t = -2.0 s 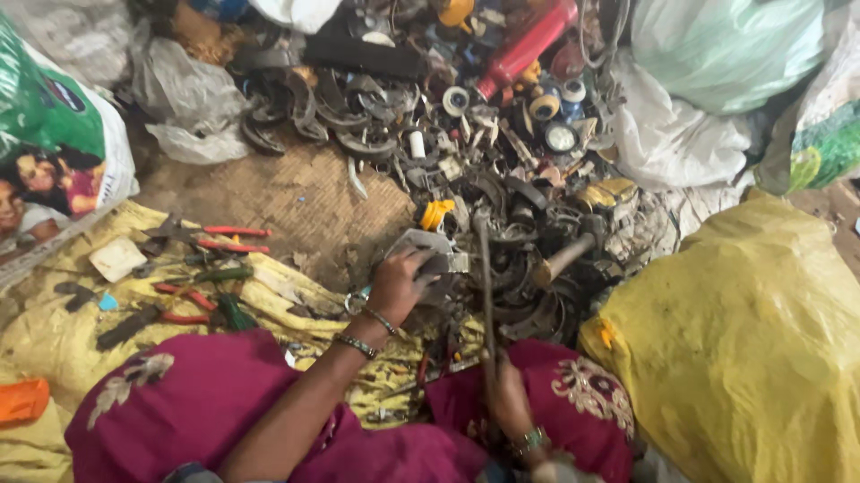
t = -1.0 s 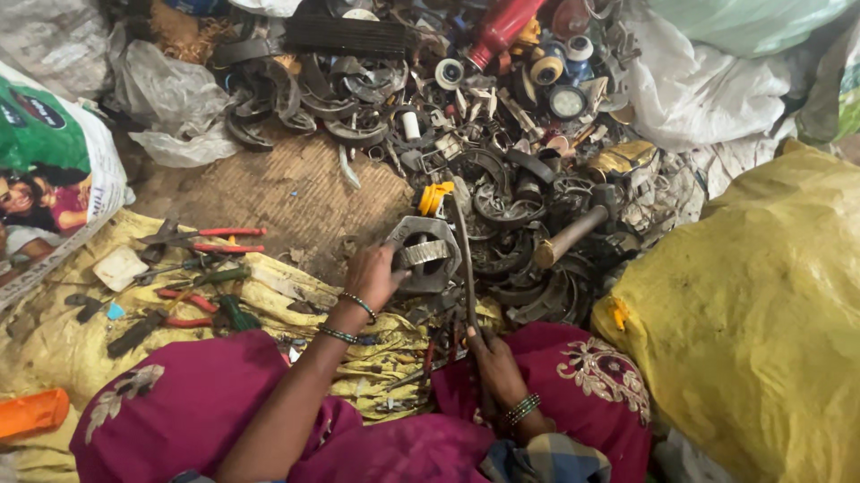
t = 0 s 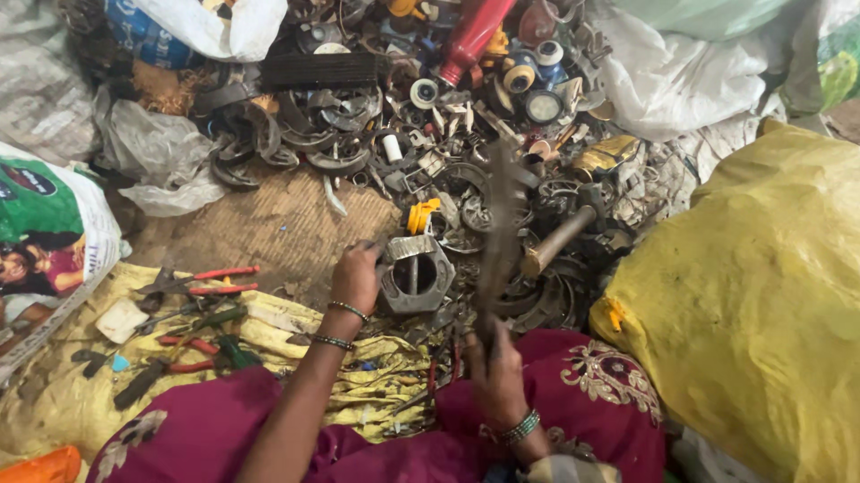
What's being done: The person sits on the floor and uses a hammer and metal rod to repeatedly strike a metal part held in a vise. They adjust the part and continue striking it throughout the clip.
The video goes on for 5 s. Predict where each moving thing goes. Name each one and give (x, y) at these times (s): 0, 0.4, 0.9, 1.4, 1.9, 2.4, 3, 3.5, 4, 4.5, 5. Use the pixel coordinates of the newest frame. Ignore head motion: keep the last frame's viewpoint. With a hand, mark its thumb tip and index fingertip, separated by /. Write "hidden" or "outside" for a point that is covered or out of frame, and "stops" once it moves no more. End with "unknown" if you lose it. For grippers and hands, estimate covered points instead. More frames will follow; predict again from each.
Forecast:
long curved metal blade with rod handle: (493, 268) (466, 286) (461, 290) (466, 290) (466, 290) (463, 291) (468, 288) (470, 281) (456, 280) (474, 283) (494, 267)
ribbed curved metal brake shoe: (407, 247) (410, 247) (413, 247) (422, 261) (421, 262) (418, 263) (418, 256) (421, 264) (418, 257) (418, 252) (430, 263)
left hand: (388, 266)/(386, 242) (384, 260)/(386, 246) (394, 266)/(395, 247) (393, 269)/(400, 254) (391, 270)/(400, 259) (390, 271)/(396, 260) (386, 267)/(393, 253) (395, 269)/(399, 253) (393, 268)/(399, 254) (391, 266)/(395, 251) (405, 270)/(414, 251)
right hand: (476, 341)/(483, 329) (460, 330)/(469, 322) (462, 333)/(472, 320) (468, 317)/(479, 299) (466, 313)/(474, 303) (464, 310)/(471, 306) (462, 309)/(474, 299) (464, 307)/(477, 293) (457, 318)/(472, 306) (469, 318)/(482, 310) (476, 328)/(484, 319)

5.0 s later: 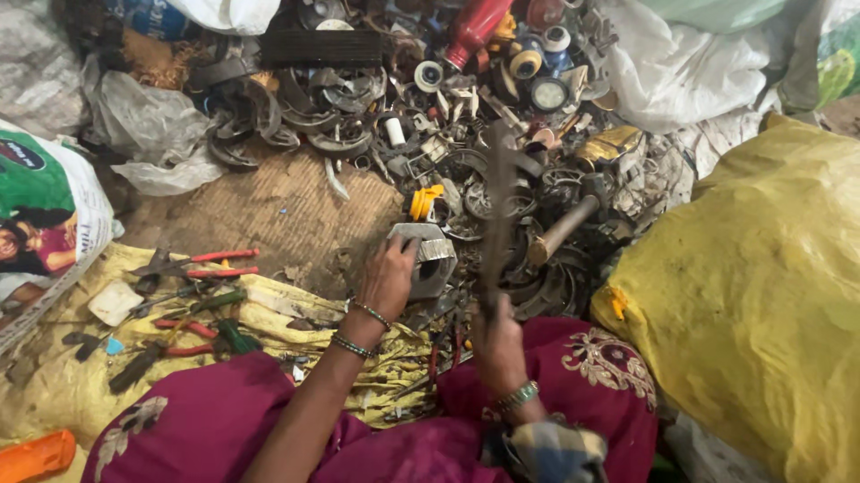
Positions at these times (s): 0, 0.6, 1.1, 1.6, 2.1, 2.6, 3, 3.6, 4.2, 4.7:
long curved metal blade with rod handle: (494, 255) (455, 262) (454, 258) (452, 258) (462, 263) (470, 278) (452, 263) (395, 301) (374, 330) (392, 343)
ribbed curved metal brake shoe: (431, 250) (429, 258) (430, 257) (429, 257) (427, 254) (428, 252) (427, 253) (334, 178) hidden hidden
left hand: (406, 257)/(415, 237) (410, 261)/(420, 242) (414, 261)/(420, 245) (414, 262)/(419, 245) (408, 264)/(414, 246) (408, 259)/(412, 238) (404, 262)/(411, 248) (332, 208)/(315, 191) outside (349, 202)/(330, 174)
right hand: (475, 315)/(483, 306) (470, 298)/(467, 303) (461, 300)/(469, 292) (455, 302)/(469, 290) (463, 308)/(478, 288) (466, 301)/(479, 290) (464, 299)/(473, 286) (436, 319)/(442, 313) (432, 321)/(433, 310) (435, 327)/(432, 318)

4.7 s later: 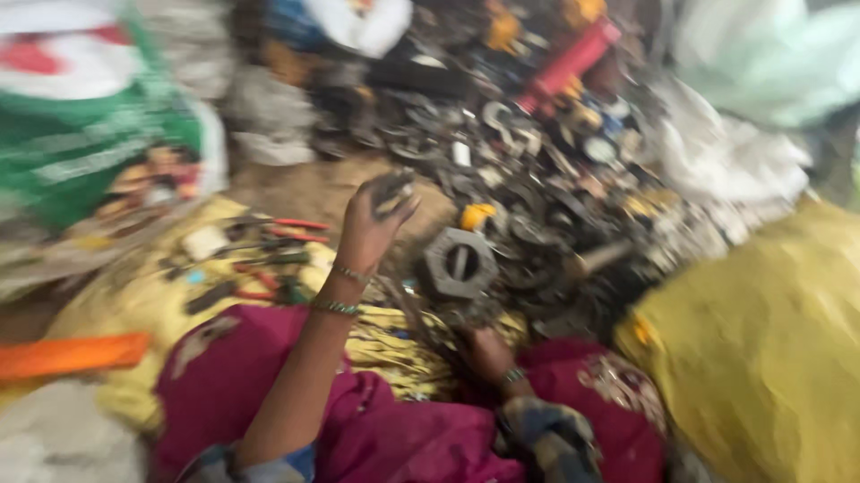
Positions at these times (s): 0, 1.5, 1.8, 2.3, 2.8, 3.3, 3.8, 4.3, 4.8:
wooden-handled hammer: (602, 258) (608, 197) stops
left hand: (419, 196)/(408, 171) (426, 269)/(419, 248) (424, 274)/(418, 255) (484, 332)/(488, 311) (572, 364)/(569, 332) (611, 397)/(627, 388) (589, 435)/(611, 423) (578, 472)/(614, 442) (574, 435)/(571, 413)
right hand: (456, 341)/(455, 332) (688, 271)/(675, 265) (655, 265)/(641, 261) (567, 254)/(577, 253) (553, 243)/(577, 221) (514, 235)/(520, 209) (592, 197)/(585, 192) (618, 197)/(611, 193) (608, 203)/(606, 195)

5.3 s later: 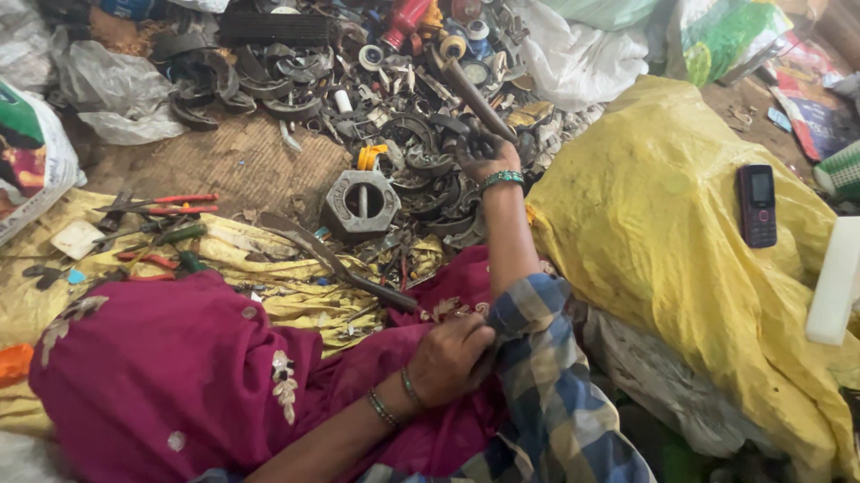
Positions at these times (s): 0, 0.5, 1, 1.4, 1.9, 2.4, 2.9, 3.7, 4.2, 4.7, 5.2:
curved silver brake shoe: hidden hidden hidden hidden hidden (437, 199) (433, 191) (419, 186) (419, 186) (415, 188) (411, 189)
dark curved brake shoe piece: hidden hidden hidden hidden hidden hidden hidden hidden (472, 143) (418, 180) (326, 209)
left hand: (493, 355)/(490, 340) (480, 331)/(477, 328) (495, 323)/(495, 300) (491, 327)/(494, 318) (423, 277)/(440, 252) (376, 230)/(377, 229) (376, 229)/(371, 230) (353, 219)/(363, 224) (361, 202)/(382, 222) (383, 205)/(363, 178) (341, 204)/(328, 209)
right hand: (481, 124)/(478, 120) (478, 125)/(477, 114) (396, 176)/(404, 160) (339, 266)/(338, 250) (438, 205)/(437, 195) (446, 197)/(457, 176) (443, 187)/(453, 177) (476, 162)/(476, 165) (445, 155)/(454, 140) (428, 192)/(436, 173) (424, 239)/(415, 199)

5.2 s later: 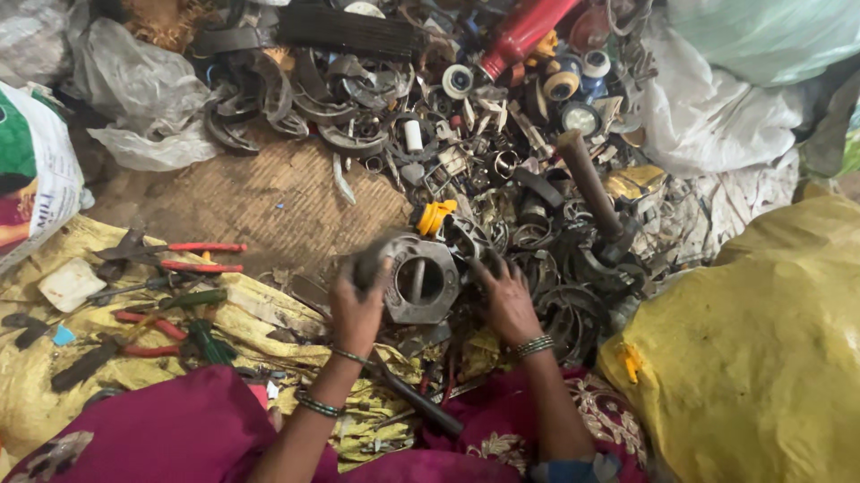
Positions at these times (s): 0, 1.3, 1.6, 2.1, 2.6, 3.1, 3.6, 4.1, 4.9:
wooden-handled hammer: (591, 189) (591, 189) (591, 189) (591, 189) (591, 189) (591, 189) (591, 189) (606, 165) (547, 353)
curved silver brake shoe: (470, 241) (444, 287) (436, 293) (441, 296) (441, 296) (441, 296) (441, 296) (441, 296) (445, 288)
left hand: (388, 262)/(372, 257) (412, 309)/(429, 303) (433, 317)/(433, 258) (262, 201)/(242, 187) (287, 203)/(265, 189) outside (25, 238)/outside (132, 212)/(83, 205) (415, 301)/(428, 274)
right hand: (474, 303)/(472, 255) (519, 258)/(535, 235) (496, 283)/(498, 270) (421, 372)/(415, 342) (436, 357)/(440, 349) (464, 342)/(479, 338) (548, 262)/(516, 263) (649, 171)/(618, 149) (525, 355)/(534, 331)

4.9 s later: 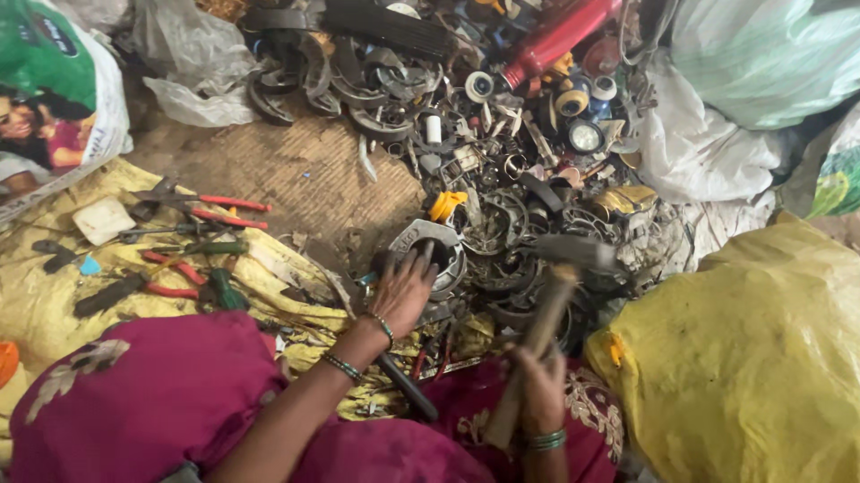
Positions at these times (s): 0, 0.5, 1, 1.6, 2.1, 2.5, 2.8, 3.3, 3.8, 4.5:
wooden-handled hammer: (540, 335) (504, 337) (516, 348) (511, 358) (479, 342) (637, 357) (499, 345) (764, 415) (537, 378) (503, 358)
left hand: (416, 285)/(431, 261) (421, 288)/(424, 259) (422, 295)/(422, 300) (418, 292)/(422, 291) (420, 292)/(421, 288) (421, 291)/(421, 293) (420, 291)/(421, 294) (422, 289)/(421, 289) stops
right hand: (515, 344)/(525, 325) (483, 351)/(487, 345) (493, 364)/(501, 348) (493, 369)/(500, 356) (462, 362)/(482, 343) (578, 388)/(593, 369) (480, 350)/(494, 336) (652, 416)/(665, 395) (519, 400)/(524, 387) (490, 389)/(499, 376)

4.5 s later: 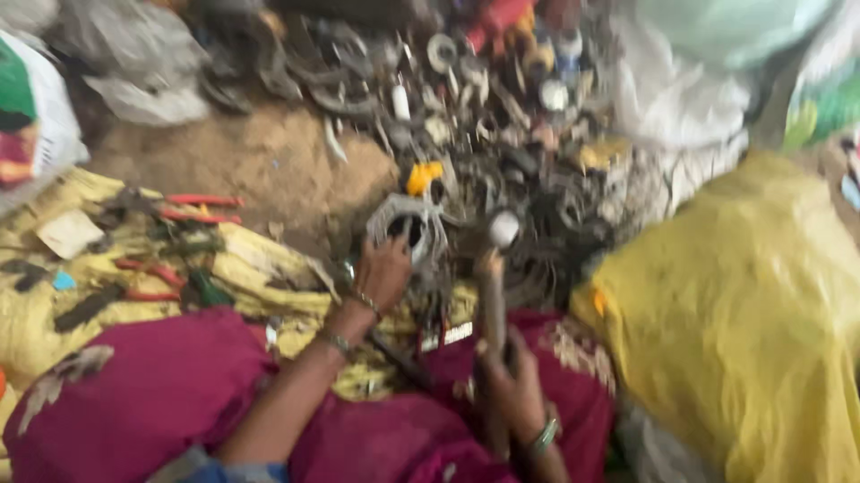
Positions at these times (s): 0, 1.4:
wooden-handled hammer: (493, 322) (543, 337)
right hand: (485, 353)/(493, 341) (503, 350)/(518, 342)

